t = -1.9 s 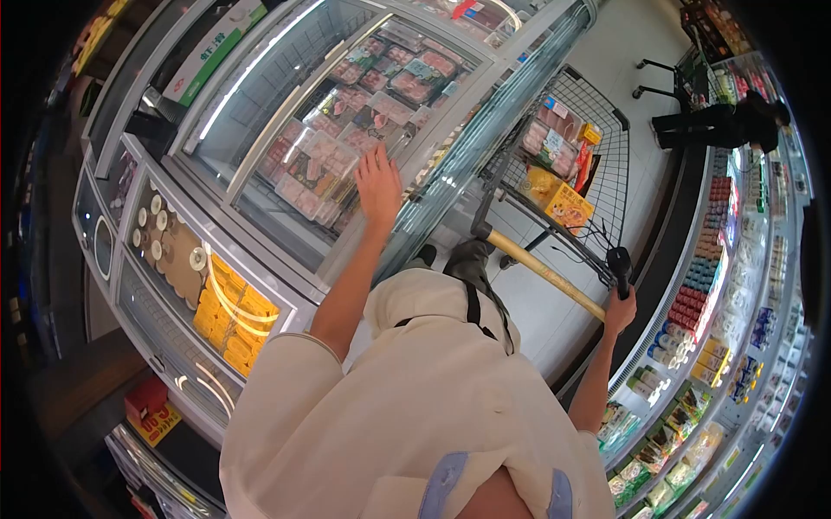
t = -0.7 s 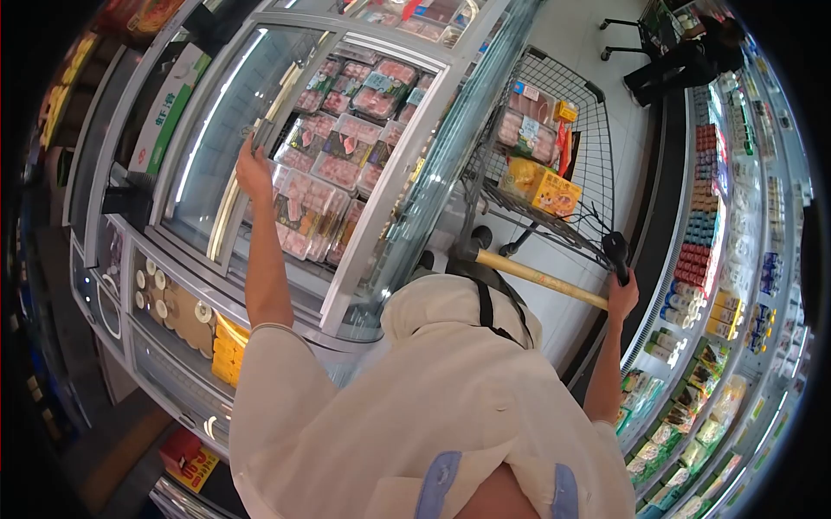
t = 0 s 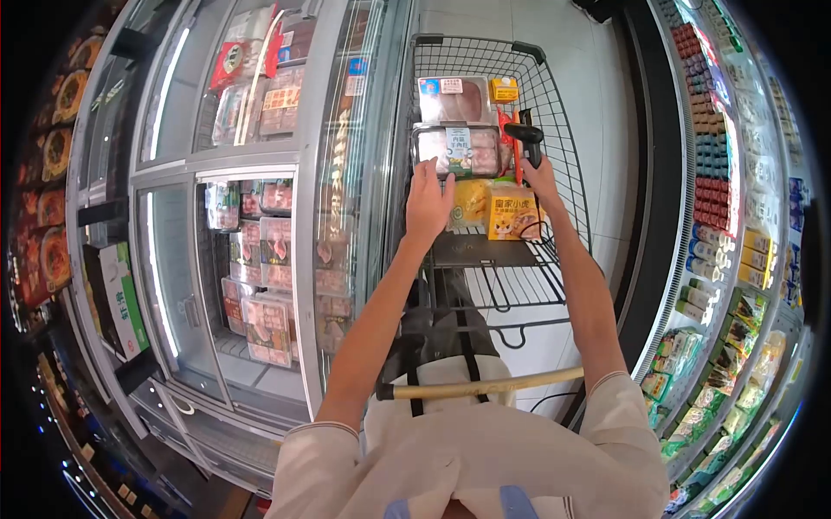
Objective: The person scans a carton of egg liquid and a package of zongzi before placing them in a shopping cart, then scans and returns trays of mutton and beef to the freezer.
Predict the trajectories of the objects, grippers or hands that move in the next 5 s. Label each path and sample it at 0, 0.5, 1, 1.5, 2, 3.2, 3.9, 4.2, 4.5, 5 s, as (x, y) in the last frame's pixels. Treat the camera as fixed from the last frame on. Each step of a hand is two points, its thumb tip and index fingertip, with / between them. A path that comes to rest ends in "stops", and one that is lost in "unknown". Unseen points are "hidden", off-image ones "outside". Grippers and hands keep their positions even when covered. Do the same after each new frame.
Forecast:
black handheld barcode scanner: (527, 139) (496, 130) (556, 120) (411, 374) (292, 485) (243, 352) (278, 159) (270, 164) (261, 171) (224, 313)
sliding glass freezer lid: (171, 285) (171, 285) (171, 285) (171, 285) (171, 285) (171, 285) (171, 285) (171, 285) (171, 285) (175, 304)
black mutton roll tray with green and white label: (457, 149) (456, 150) (477, 169) (296, 286) (219, 390) (264, 340) (278, 206) (277, 187) stops
left hand: (453, 177)/(436, 158) (446, 152)/(409, 150) (443, 198)/(404, 176) (198, 379)/(211, 344) (189, 394)/(208, 396) (234, 382)/(250, 361) (250, 245)/(260, 244) (258, 213)/(265, 216) (260, 224)/(260, 225) (188, 319)/(175, 319)
right hand: (521, 159)/(523, 160) (490, 143)/(497, 140) (543, 150)/(543, 147) (369, 408)/(393, 374) (323, 510)/(317, 503) (241, 381)/(254, 350) (267, 165)/(281, 153) (260, 152)/(272, 145) (261, 178)/(264, 159) (248, 333)/(227, 307)

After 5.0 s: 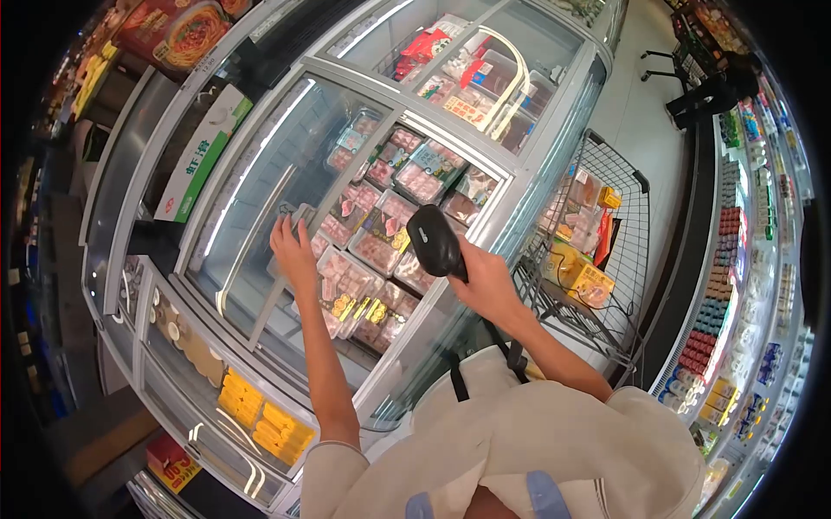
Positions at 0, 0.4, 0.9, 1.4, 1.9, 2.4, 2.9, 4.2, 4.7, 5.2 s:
black handheld barcode scanner: (436, 243) (564, 326) (568, 373) (559, 366) (558, 367) (659, 329) (605, 241) (664, 299) (509, 510) (475, 481)
sliding glass freezer lid: (273, 201) (278, 200) (281, 206) (326, 242) (370, 255) (277, 195) (268, 193) stops
clear beef roll tray with black label: (578, 223) (578, 223) (578, 223) (578, 223) (578, 223) (578, 223) (581, 216) (594, 294) (439, 422) (324, 461)
left hand: (302, 224)/(284, 214) (321, 225)/(298, 210) (331, 232)/(301, 215) (393, 280)/(358, 268) (412, 311)/(408, 295) (335, 209)/(320, 196) (572, 228)/(558, 219) (550, 336)/(538, 312) (359, 370)/(393, 341) (324, 411)/(380, 400)
right hand: (451, 275)/(451, 240) (561, 352)/(576, 329) (564, 394)/(580, 378) (552, 385)/(563, 368) (553, 389)/(567, 374) (650, 334)/(649, 327) (604, 240)/(594, 239) (649, 323)/(644, 298) (504, 510)/(500, 494) (481, 504)/(480, 500)

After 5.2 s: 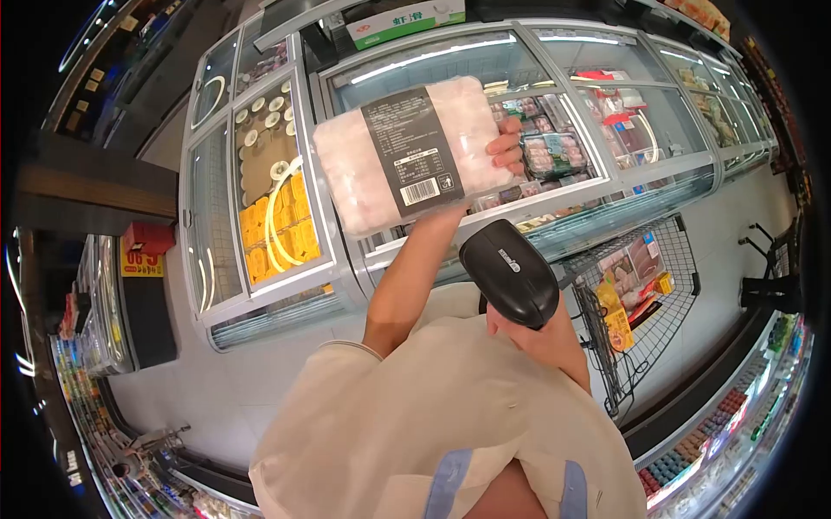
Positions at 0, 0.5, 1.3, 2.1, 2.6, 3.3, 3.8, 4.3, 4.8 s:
black handheld barcode scanner: (510, 272) (552, 146) (476, 178) (461, 209) (519, 143) (649, 283) (638, 285) (648, 294) (713, 343)
clear beef roll tray with black label: (409, 153) (473, 159) (448, 227) (444, 243) (440, 232) stops
clear beef roll tray with black label: (619, 279) (619, 279) (619, 279) (619, 279) (619, 279) (619, 279) (628, 269) (646, 265) (681, 270)
left hand: (457, 112)/(504, 127) (420, 135)/(447, 143) (415, 213)/(417, 233) (427, 236)/(419, 230) (467, 148)/(474, 147) (645, 269)/(639, 259) (619, 265)/(601, 251) (645, 259)/(643, 252) (659, 266)/(656, 228)
right hand: (489, 321)/(493, 313) (534, 156)/(526, 149) (470, 188)/(481, 193) (470, 218)/(474, 216) (515, 160)/(523, 160) (645, 280)/(642, 279) (636, 279)/(631, 285) (646, 289)/(642, 292) (702, 324)/(707, 322)

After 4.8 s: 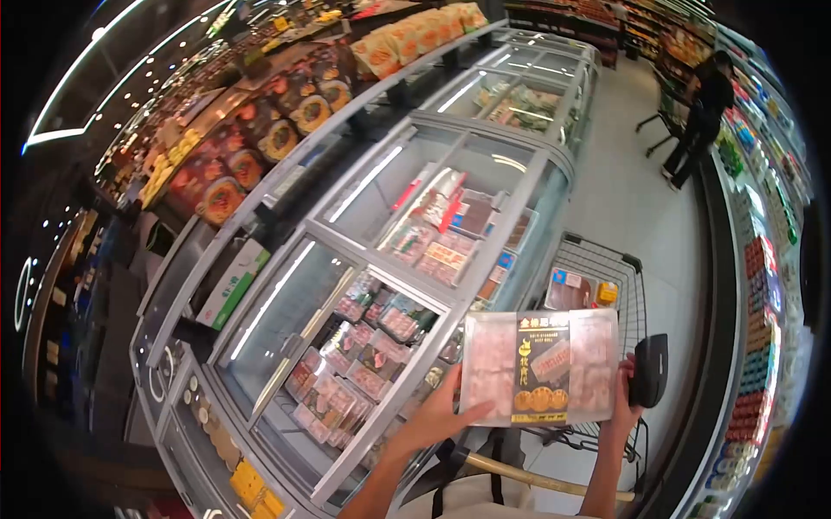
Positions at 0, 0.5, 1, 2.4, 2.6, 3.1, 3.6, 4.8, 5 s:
black handheld barcode scanner: (649, 370) (484, 409) (373, 409) (268, 475) (269, 478) (292, 407) (321, 370) (343, 401) (327, 387)
clear beef roll tray with black label: (539, 367) (384, 430) (300, 458) (228, 411) (232, 412) (271, 419) (328, 413) (348, 436) (351, 434)
left hand: (491, 405)/(475, 361) (333, 437)/(364, 420) (344, 467)/(377, 486) (241, 442)/(243, 423) (245, 441)/(246, 422) (296, 437)/(267, 421) (314, 423)/(318, 422) (325, 429)/(316, 423) (279, 366)/(268, 357)
right hand: (618, 373)/(627, 357) (434, 435)/(445, 413) (357, 447)/(361, 398) (272, 497)/(267, 476) (273, 500)/(266, 482) (277, 424)/(296, 404) (320, 392)/(330, 385) (352, 412)/(358, 405) (334, 402)/(337, 390)

